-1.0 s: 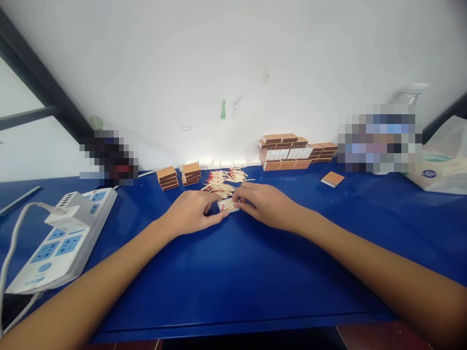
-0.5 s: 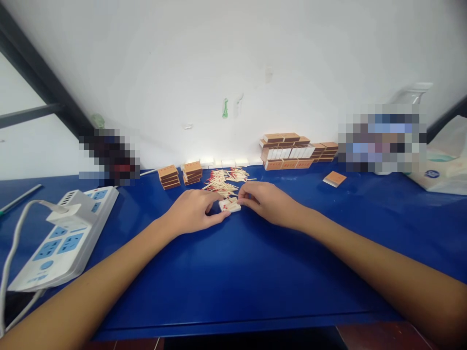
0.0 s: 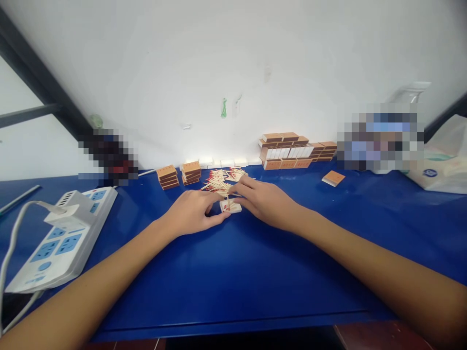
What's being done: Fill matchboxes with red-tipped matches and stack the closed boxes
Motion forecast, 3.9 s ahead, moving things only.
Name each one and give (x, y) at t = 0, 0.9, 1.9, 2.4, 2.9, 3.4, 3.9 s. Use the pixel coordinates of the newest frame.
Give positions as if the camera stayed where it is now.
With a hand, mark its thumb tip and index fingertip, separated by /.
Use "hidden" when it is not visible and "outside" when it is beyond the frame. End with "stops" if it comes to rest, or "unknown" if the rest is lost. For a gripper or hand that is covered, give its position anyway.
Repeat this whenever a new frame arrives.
right hand: (237, 200)/(231, 197) (234, 206)/(233, 208) (239, 193)/(241, 195) (233, 195)/(235, 196) (244, 180)/(245, 180) (239, 180)/(241, 180) (243, 179)/(246, 180)

